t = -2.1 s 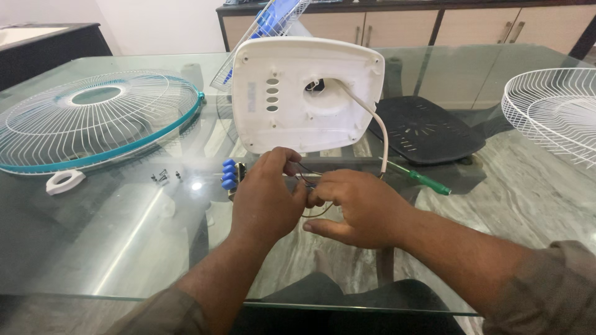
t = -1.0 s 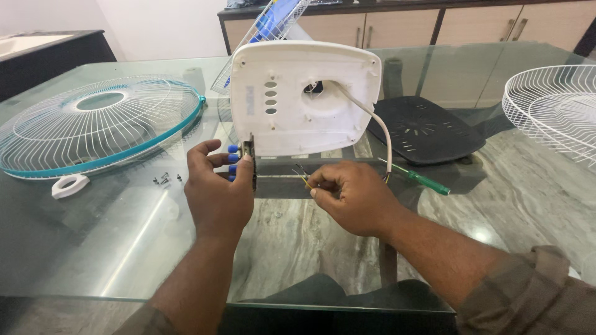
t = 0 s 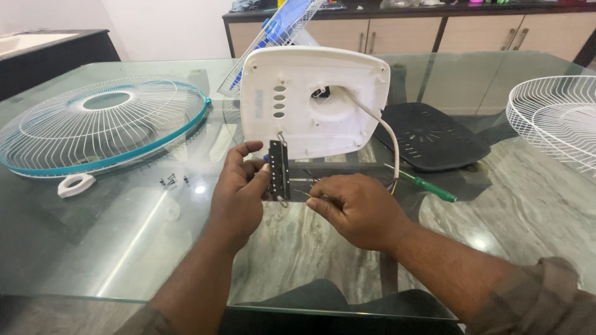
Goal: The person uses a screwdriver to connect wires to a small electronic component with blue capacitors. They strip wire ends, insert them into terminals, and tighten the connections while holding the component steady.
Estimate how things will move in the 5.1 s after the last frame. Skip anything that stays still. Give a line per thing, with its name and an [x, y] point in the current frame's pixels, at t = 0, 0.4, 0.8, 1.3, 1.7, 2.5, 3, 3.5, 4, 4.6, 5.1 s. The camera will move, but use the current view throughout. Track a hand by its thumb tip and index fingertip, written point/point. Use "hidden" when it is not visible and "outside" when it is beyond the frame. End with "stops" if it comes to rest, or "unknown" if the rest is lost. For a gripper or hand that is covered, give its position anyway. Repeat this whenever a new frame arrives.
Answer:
switch block with blue buttons: [277, 169] [293, 180] [295, 179] [298, 181] [286, 179] [291, 182] [299, 174] [286, 168] [276, 171] [272, 176] [272, 176]
white cable with colored wires: [397, 173] [397, 174] [397, 173] [397, 172] [402, 170] [400, 171] [400, 171] [404, 171] [403, 157] [395, 133] [398, 151]
left hand: [266, 166]/[262, 146] [287, 178]/[265, 152] [295, 181]/[268, 153] [303, 190]/[283, 161] [290, 178]/[272, 158] [284, 172]/[273, 167] [316, 204]/[289, 158] [291, 171]/[287, 162] [294, 180]/[260, 166] [288, 188]/[255, 156] [279, 183]/[259, 155]
right hand: [309, 206]/[314, 201] [305, 213]/[321, 204] [319, 201]/[317, 199] [328, 197]/[329, 201] [329, 185]/[334, 189] [312, 212]/[315, 192] [315, 193]/[317, 197] [333, 175]/[335, 181] [341, 165]/[338, 163] [374, 157]/[362, 143] [375, 207]/[369, 200]

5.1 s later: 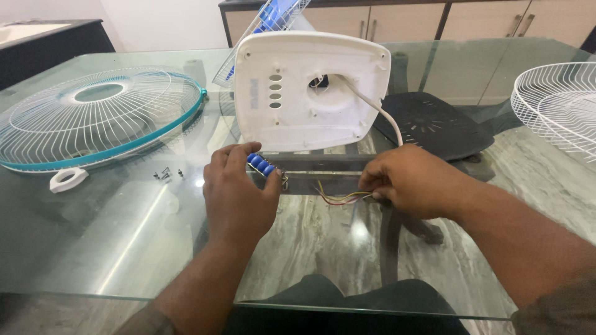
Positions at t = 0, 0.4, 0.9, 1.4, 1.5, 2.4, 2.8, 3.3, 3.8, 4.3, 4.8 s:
switch block with blue buttons: [267, 168] [249, 159] stops
white cable with colored wires: [399, 142] [333, 170] [331, 164] [322, 163] [322, 163] [324, 199] [326, 202] [326, 207] [312, 199] [311, 193] [317, 198]
left hand: [276, 176]/[255, 147] [283, 168]/[279, 152] [331, 183]/[331, 174] [320, 166]/[322, 168] [320, 167]/[321, 170] [297, 143]/[302, 147] [297, 142]/[307, 140] [304, 148]/[309, 152] [276, 137]/[276, 143] [302, 149]/[310, 164] [313, 161]/[313, 167]
right hand: [376, 200]/[369, 192] [335, 158]/[335, 150] [338, 154]/[341, 150] [324, 181]/[319, 162] [325, 181]/[320, 165] [332, 186]/[314, 177] [334, 188]/[321, 188] [317, 180]/[308, 176] [314, 187]/[314, 198] [314, 179]/[311, 189] [316, 175]/[313, 174]

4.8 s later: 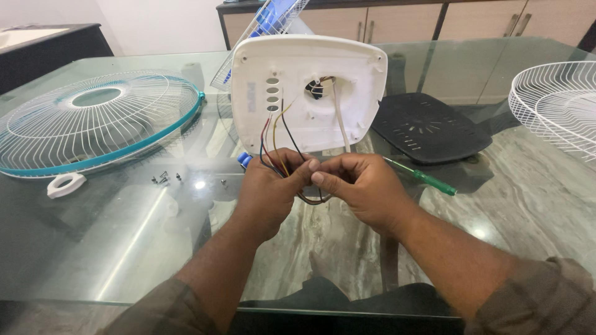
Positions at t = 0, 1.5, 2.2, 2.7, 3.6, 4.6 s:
white cable with colored wires: [317, 200] [323, 180] [335, 178] [333, 177] [326, 183] [335, 177]
left hand: [313, 163]/[312, 168] [309, 169]/[301, 171] [277, 179]/[269, 178] [318, 191]/[319, 179] [315, 191]/[312, 200] [316, 190]/[312, 190]
right hand: [315, 177]/[313, 176] [330, 186]/[334, 182] [335, 167]/[330, 164] [341, 159]/[327, 168] [337, 168]/[327, 178] [346, 161]/[339, 170]

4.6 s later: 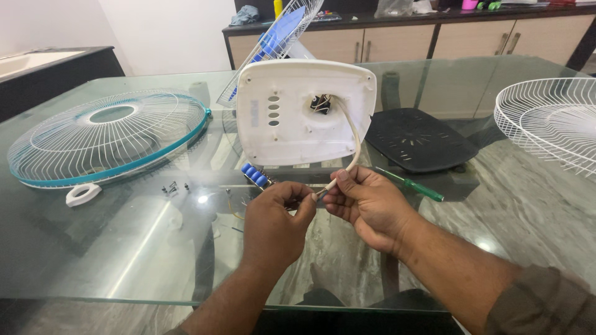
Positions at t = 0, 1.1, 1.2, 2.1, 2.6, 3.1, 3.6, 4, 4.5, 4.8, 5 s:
white cable with colored wires: [331, 185] [330, 186] [331, 184] [397, 182] [403, 180] [405, 180] [399, 170] [385, 163] [374, 197] stops
left hand: [314, 196]/[310, 197] [315, 195]/[314, 192] [312, 199]/[310, 185] [299, 199]/[298, 178] [310, 197]/[310, 187] [311, 193]/[320, 161] [324, 197]/[315, 201] [307, 178]/[301, 186] [304, 175]/[301, 185] stops
right hand: [341, 171]/[334, 179] [341, 171]/[334, 179] [338, 170]/[333, 177] [324, 218]/[325, 208] [339, 188]/[341, 189] [345, 203]/[333, 186] [332, 199]/[334, 192] [332, 198]/[335, 190] [370, 152]/[365, 156] [370, 153]/[357, 153] [368, 179]/[352, 153]

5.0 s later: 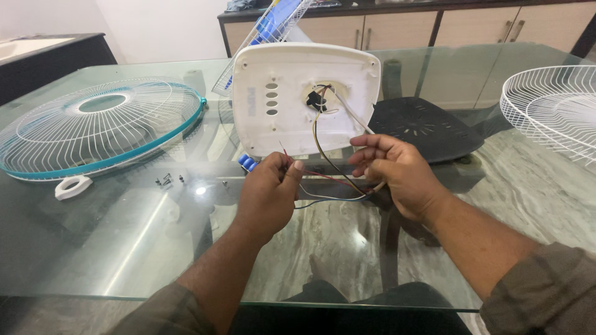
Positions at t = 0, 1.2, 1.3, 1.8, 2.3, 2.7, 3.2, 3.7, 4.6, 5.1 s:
white cable with colored wires: [376, 189] [371, 183] [371, 182] [366, 189] [367, 192] [364, 195] [382, 155] [384, 155] [401, 167] [408, 167]
left hand: [301, 164]/[296, 176] [292, 178]/[279, 146] [302, 183]/[295, 164] [327, 202]/[312, 153] [300, 183]/[282, 136] [292, 183]/[290, 146] [297, 164]/[296, 163] [296, 168]/[296, 170] [315, 179]/[313, 177] [272, 176]/[240, 157]
right hand: [367, 169]/[351, 143] [368, 154]/[366, 155] [369, 151]/[369, 151] [348, 170]/[350, 173] [353, 158]/[341, 178] [347, 171]/[337, 168] [339, 198]/[337, 200] [348, 201]/[345, 205] [317, 202]/[327, 195] [335, 183]/[336, 179]

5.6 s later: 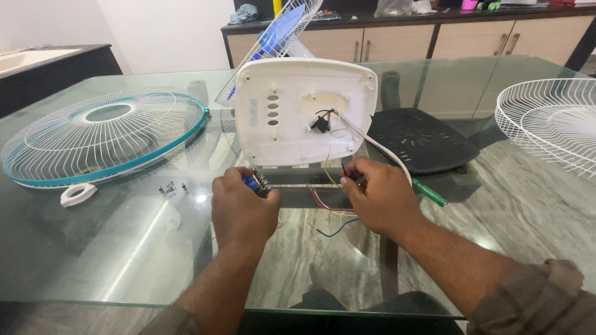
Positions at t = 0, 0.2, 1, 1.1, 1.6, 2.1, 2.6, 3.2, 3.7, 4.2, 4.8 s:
switch block with blue buttons: [256, 182] [264, 178] [257, 156] [260, 155] [269, 160] [278, 163] [294, 172] [298, 172] [299, 174] [300, 176] [304, 176]
white cable with colored wires: [407, 176] [409, 174] [388, 209] [388, 211] [397, 179] [386, 160] [388, 161] [390, 164] stops
left hand: [274, 194]/[245, 175] [284, 186]/[254, 168] [234, 158]/[245, 158] [235, 160]/[249, 158] [263, 174]/[252, 153] [302, 175]/[279, 145] [317, 191]/[292, 154] [318, 200]/[296, 151] [320, 199]/[297, 154] [321, 200]/[297, 155] [323, 201]/[301, 158]
right hand: [344, 181]/[346, 176] [350, 175]/[351, 168] [355, 158]/[351, 161] [352, 166]/[348, 168] [331, 186]/[331, 183] [327, 182]/[329, 181] [333, 181]/[326, 180] [332, 181]/[326, 181] [331, 184]/[325, 184] [331, 185]/[326, 185] [329, 189]/[324, 189]

